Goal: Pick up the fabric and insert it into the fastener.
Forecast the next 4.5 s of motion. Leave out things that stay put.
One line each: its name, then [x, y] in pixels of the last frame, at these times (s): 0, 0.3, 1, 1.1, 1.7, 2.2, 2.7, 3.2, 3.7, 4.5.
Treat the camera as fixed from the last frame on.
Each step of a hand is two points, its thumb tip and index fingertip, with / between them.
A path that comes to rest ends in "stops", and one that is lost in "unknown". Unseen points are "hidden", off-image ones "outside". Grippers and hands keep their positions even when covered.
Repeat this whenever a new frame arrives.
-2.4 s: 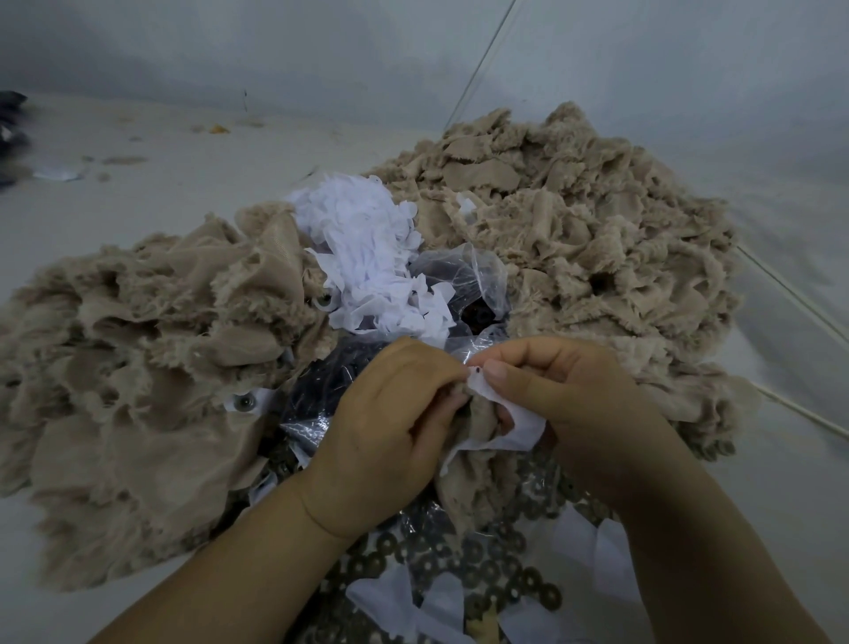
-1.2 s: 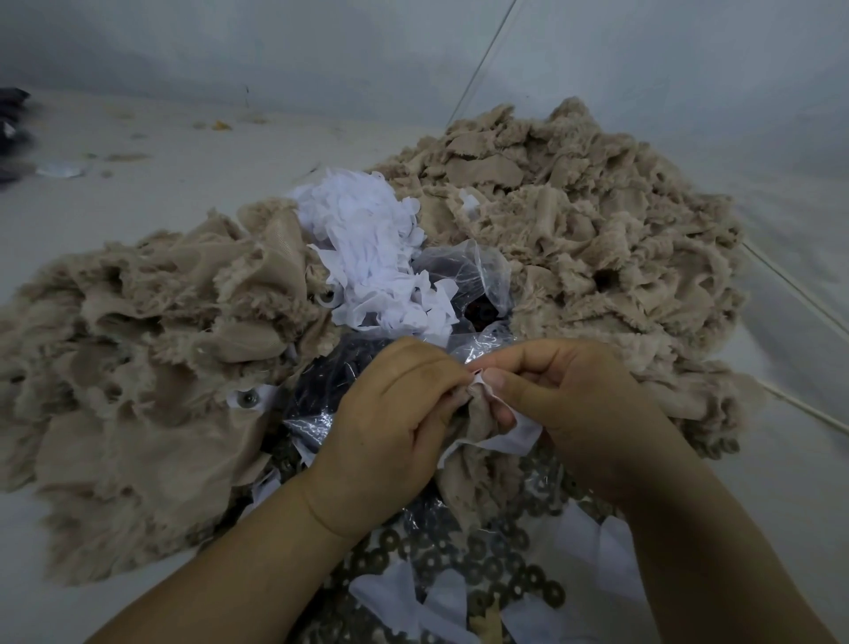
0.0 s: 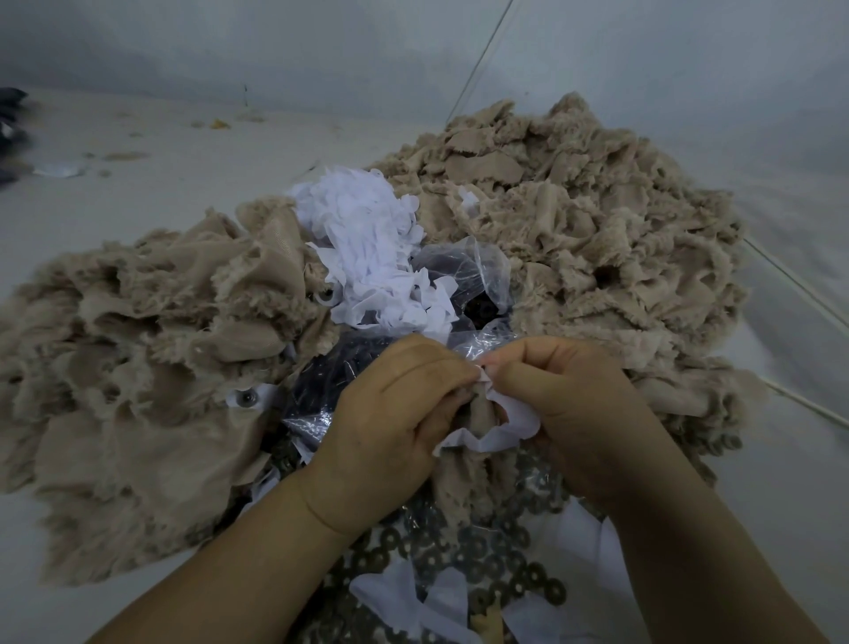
beige plush fabric piece: [474, 458] [473, 461] [470, 455] [470, 455] [468, 454] [468, 455] [466, 454] [460, 455] [465, 453] [472, 438]
white fabric strip: [515, 425] [507, 432] [499, 446] [505, 444] [507, 439] [508, 437] [505, 443] [494, 439] [503, 389] [529, 380]
dark plastic washer: hidden hidden hidden hidden hidden hidden [471, 367] [463, 367] [463, 361] [462, 352]
left hand: [457, 377]/[465, 357] [453, 371]/[456, 364] [446, 385]/[476, 377] [449, 384]/[476, 375] [454, 381]/[470, 368] [457, 379]/[470, 367] [455, 382]/[460, 374] [450, 378]/[456, 375] [446, 372]/[451, 347] [454, 360]/[458, 359]
right hand: [480, 372]/[469, 379] [478, 373]/[469, 375] [620, 466]/[626, 476] [611, 487]/[615, 497] [551, 494]/[553, 482] [561, 452]/[563, 463] [476, 361]/[471, 346] [477, 354]/[466, 343] [453, 377]/[457, 345] [478, 345]/[471, 349]

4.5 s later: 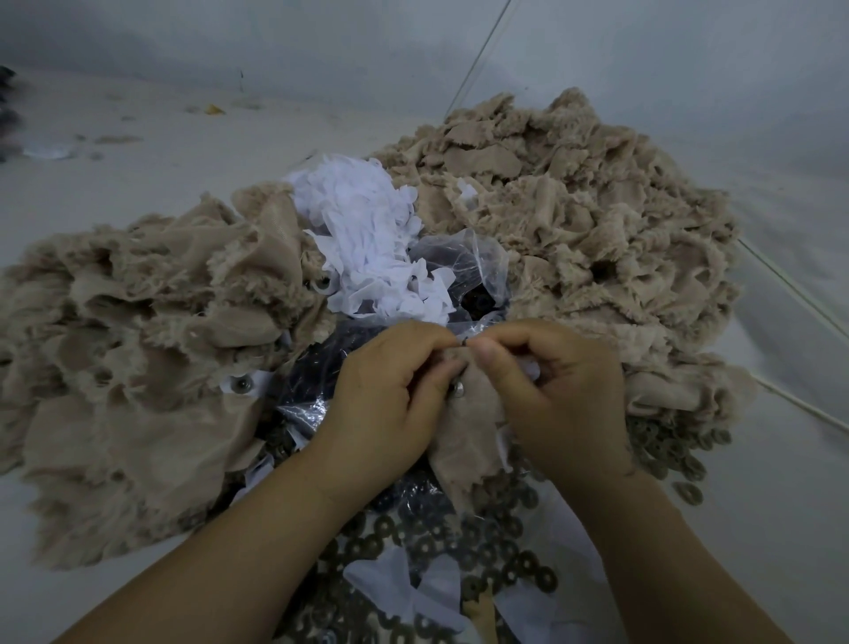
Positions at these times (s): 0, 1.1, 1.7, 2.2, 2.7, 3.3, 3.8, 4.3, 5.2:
beige plush fabric piece: [468, 428] [460, 407] [483, 412] [487, 399] [488, 407] [492, 415] [486, 418] [489, 414] [477, 425]
white fabric strip: [527, 370] [499, 354] [499, 341] [487, 335] [485, 335] [511, 329] [510, 330] [512, 327] [497, 334]
dark plastic washer: [460, 341] [451, 351] hidden hidden hidden [467, 327] [461, 326] [472, 321] hidden
left hand: [452, 349]/[456, 349] [433, 320]/[437, 335] [472, 361]/[470, 374] [457, 352]/[463, 356] [452, 355]/[461, 359] [470, 351]/[462, 367] [440, 341]/[448, 372] [452, 332]/[455, 371] [479, 348]/[472, 358]
right hand: [476, 335]/[469, 339] [468, 356]/[460, 372] [469, 363]/[461, 347] [504, 339]/[467, 333] [502, 335]/[462, 345] [485, 336]/[442, 342] [480, 338]/[434, 353] [484, 332]/[437, 350] [465, 352]/[447, 350]

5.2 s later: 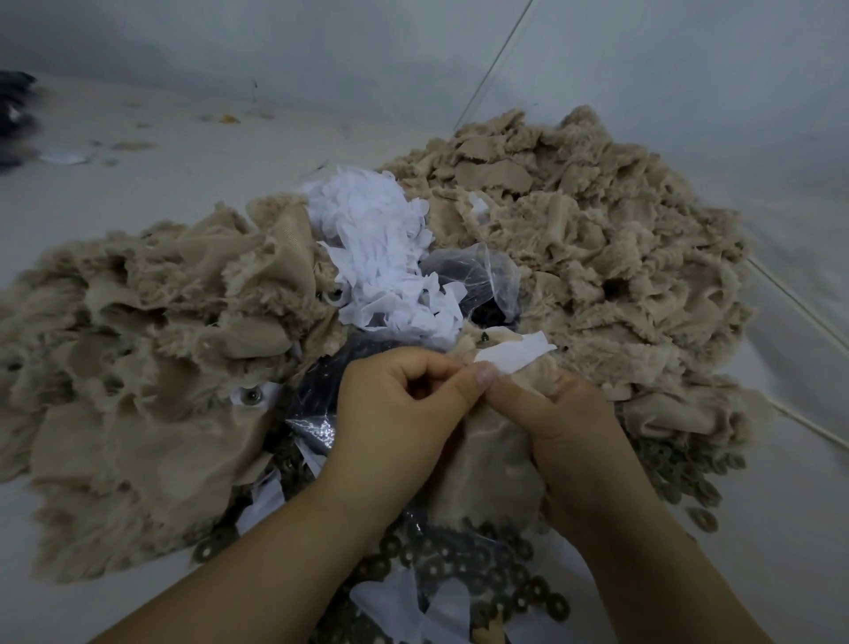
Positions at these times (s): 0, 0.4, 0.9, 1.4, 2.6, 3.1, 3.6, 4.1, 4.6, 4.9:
beige plush fabric piece: [491, 445] [484, 441] [499, 434] [494, 419] [441, 377] [453, 389] [454, 393] [478, 415] [472, 429] [473, 435]
white fabric strip: [512, 352] [500, 354] [498, 358] [483, 352] [426, 300] [450, 316] [456, 322] [485, 351] stops
left hand: [495, 366]/[486, 376] [470, 365]/[467, 383] [481, 375]/[463, 387] [458, 367]/[454, 375] [403, 324]/[400, 328] [425, 340]/[424, 344] [429, 344]/[431, 348] [457, 372]/[450, 371] [465, 379]/[444, 383] [462, 375]/[449, 381]
right hand: [479, 370]/[460, 366] [477, 382]/[464, 358] [495, 366]/[465, 379] [536, 387]/[545, 435] [471, 419]/[478, 438] unknown

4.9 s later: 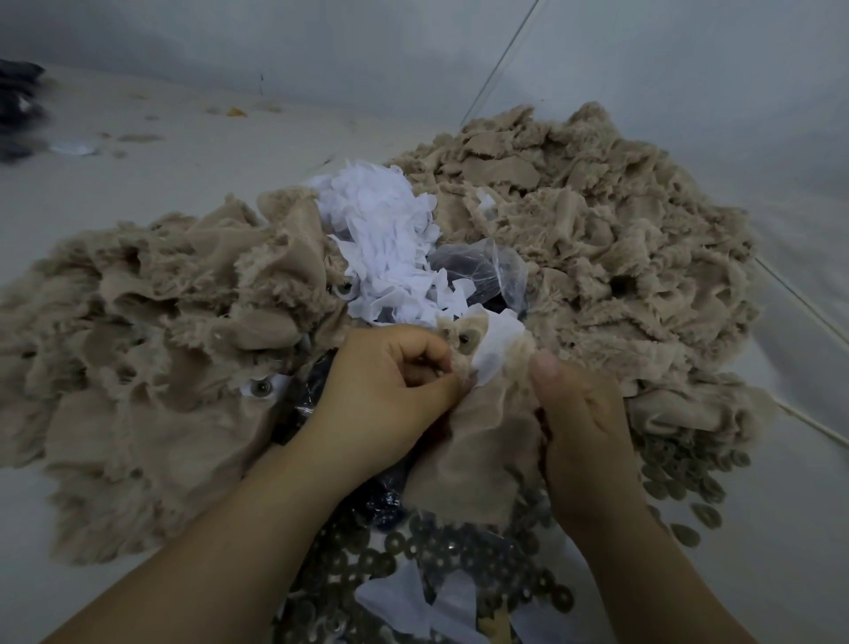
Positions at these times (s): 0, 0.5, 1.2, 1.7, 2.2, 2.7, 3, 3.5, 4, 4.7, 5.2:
beige plush fabric piece: [480, 428] [481, 427] [478, 431] [478, 425] [472, 429] [463, 436] [460, 441] [468, 435] [476, 435] stops
white fabric strip: [495, 344] [519, 337] [510, 338] [505, 344] [505, 350] [493, 363] [496, 359] [511, 356] [512, 353] [516, 352] [501, 349]
dark plastic washer: [466, 340] [492, 327] [476, 330] [477, 328] [482, 329] [477, 341] [476, 342] [483, 333] [480, 333] hidden hidden
left hand: [469, 369]/[457, 374] [475, 371]/[466, 364] [495, 373]/[462, 370] [460, 346]/[461, 368] [470, 371]/[464, 362] [466, 363]/[458, 375] [465, 364]/[452, 381] [461, 357]/[464, 371] [456, 360]/[458, 356] [485, 381]/[499, 363] [469, 363]/[476, 365]
right hand: [523, 356]/[540, 422] [499, 363]/[476, 359] [506, 353]/[474, 361] [505, 357]/[471, 370] [495, 355]/[497, 407] [475, 377]/[471, 396] [475, 382]/[471, 400] [484, 375]/[478, 346] [484, 377]/[470, 359] [493, 373]/[472, 371] [492, 371]/[468, 371]

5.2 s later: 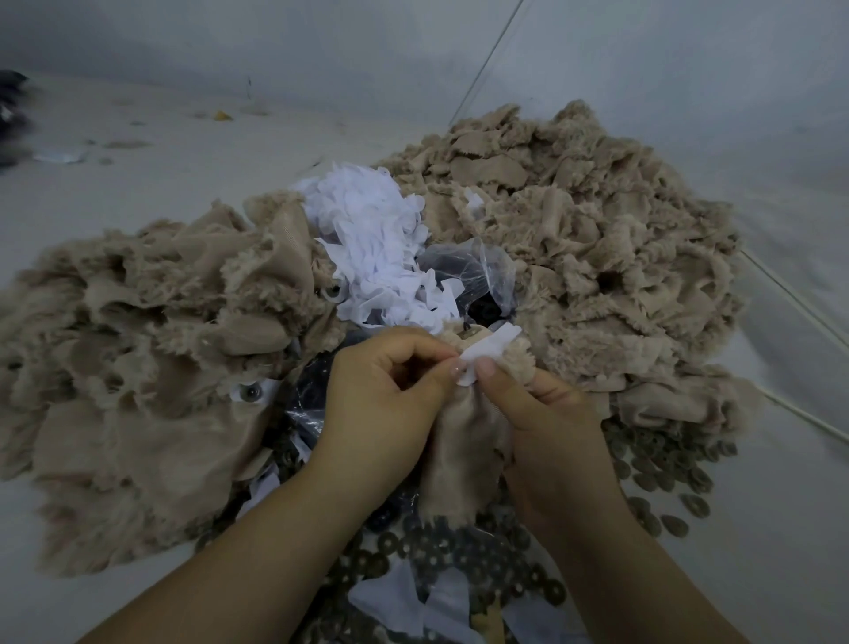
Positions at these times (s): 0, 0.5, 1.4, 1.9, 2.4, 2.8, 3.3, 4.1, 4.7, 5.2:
beige plush fabric piece: [467, 436] [463, 433] [468, 432] [474, 436] [480, 441] [487, 446] [492, 451] [494, 457] [495, 463] [493, 455]
white fabric strip: [488, 348] [484, 351] [492, 347] [496, 352] [505, 354] [503, 351] [493, 365] stops
left hand: [457, 362]/[464, 364] [455, 360]/[461, 366] [457, 358]/[458, 367] [460, 363]/[458, 369] [456, 375]/[476, 365] [457, 369]/[476, 355] [466, 387]/[481, 389] [458, 396]/[480, 397] [470, 403]/[491, 398] [464, 394]/[481, 391]
right hand: [480, 369]/[457, 370] [462, 377]/[459, 376] [465, 370]/[456, 373] [478, 372]/[462, 391] [479, 372]/[468, 375] [478, 372]/[531, 300] [506, 376]/[520, 336] [536, 519]/[563, 514] [524, 551]/[537, 530] [524, 507]/[517, 497]

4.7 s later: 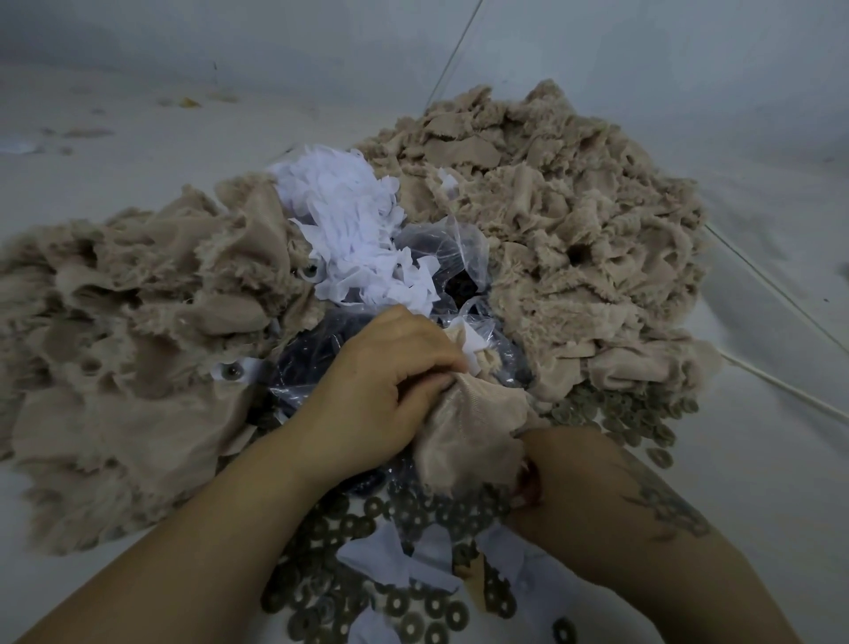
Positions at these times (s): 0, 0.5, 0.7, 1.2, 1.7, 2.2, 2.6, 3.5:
beige plush fabric piece: [472, 425] [470, 418] [471, 415] [466, 413] [465, 425] [464, 429] [466, 422] [453, 422]
dark plastic washer: hidden hidden [535, 393] [456, 336] [463, 341] [466, 351] [458, 343] hidden
left hand: [447, 370]/[467, 365] [441, 363]/[458, 359] [439, 360]/[456, 355] [439, 353]/[455, 348] [448, 359]/[461, 358] [452, 361]/[463, 365] [445, 355]/[446, 338] [421, 345]/[421, 356]
right hand: [504, 509]/[516, 490] [502, 468]/[497, 460] [537, 392]/[517, 397] [460, 330]/[446, 318] [470, 333]/[455, 332] [470, 336]/[446, 347] [457, 326]/[445, 355] [451, 332]/[447, 349]

